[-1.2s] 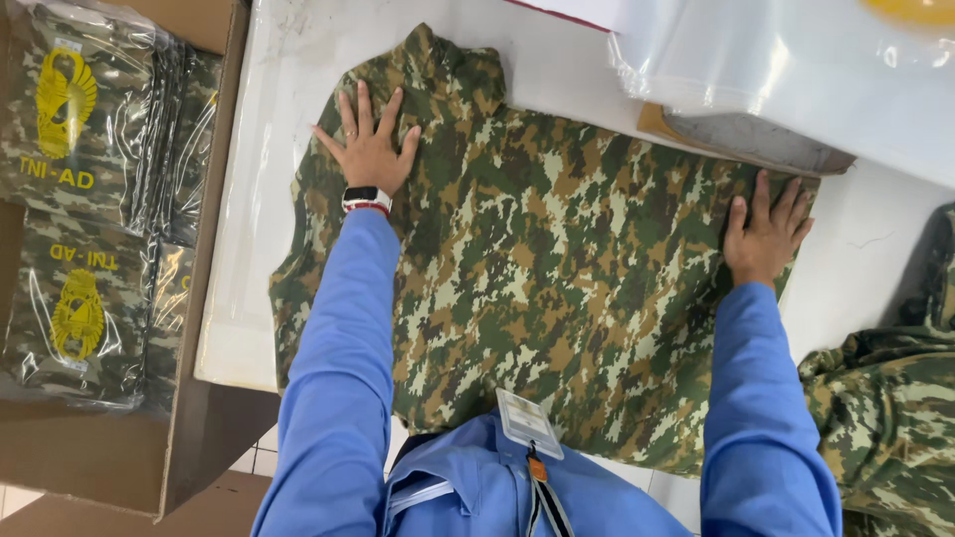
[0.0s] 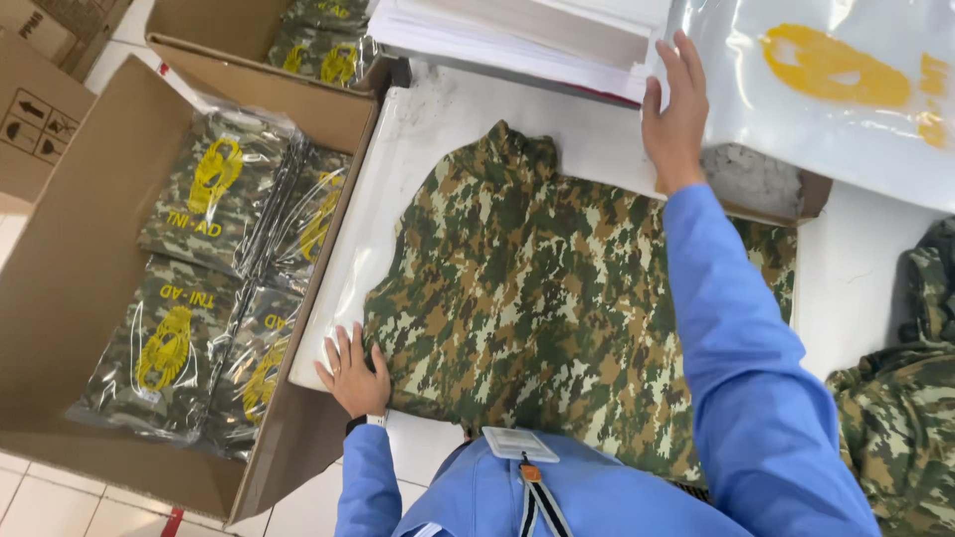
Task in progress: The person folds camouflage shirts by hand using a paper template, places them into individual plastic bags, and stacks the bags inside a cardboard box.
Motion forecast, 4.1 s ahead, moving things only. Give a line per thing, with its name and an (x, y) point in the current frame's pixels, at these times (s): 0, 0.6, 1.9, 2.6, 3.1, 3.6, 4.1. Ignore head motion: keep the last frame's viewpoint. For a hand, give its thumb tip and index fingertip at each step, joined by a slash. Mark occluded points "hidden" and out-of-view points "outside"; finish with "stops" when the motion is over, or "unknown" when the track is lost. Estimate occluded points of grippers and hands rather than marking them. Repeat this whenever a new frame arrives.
white paper template sheet: (600, 12) outside outside (521, 74) (568, 316) (497, 291) (496, 287)
left hand: (376, 349)/(356, 325) (373, 348)/(358, 324) (565, 103)/(621, 43) (512, 116)/(505, 108) (460, 375)/(442, 344) (392, 373)/(359, 350) (429, 352)/(405, 323)
right hand: (657, 84)/(658, 49) (677, 2)/outside (659, 37)/(652, 18) (699, 166)/(690, 142) (645, 338)/(656, 322) (569, 299)/(582, 288) (566, 295)/(579, 283)

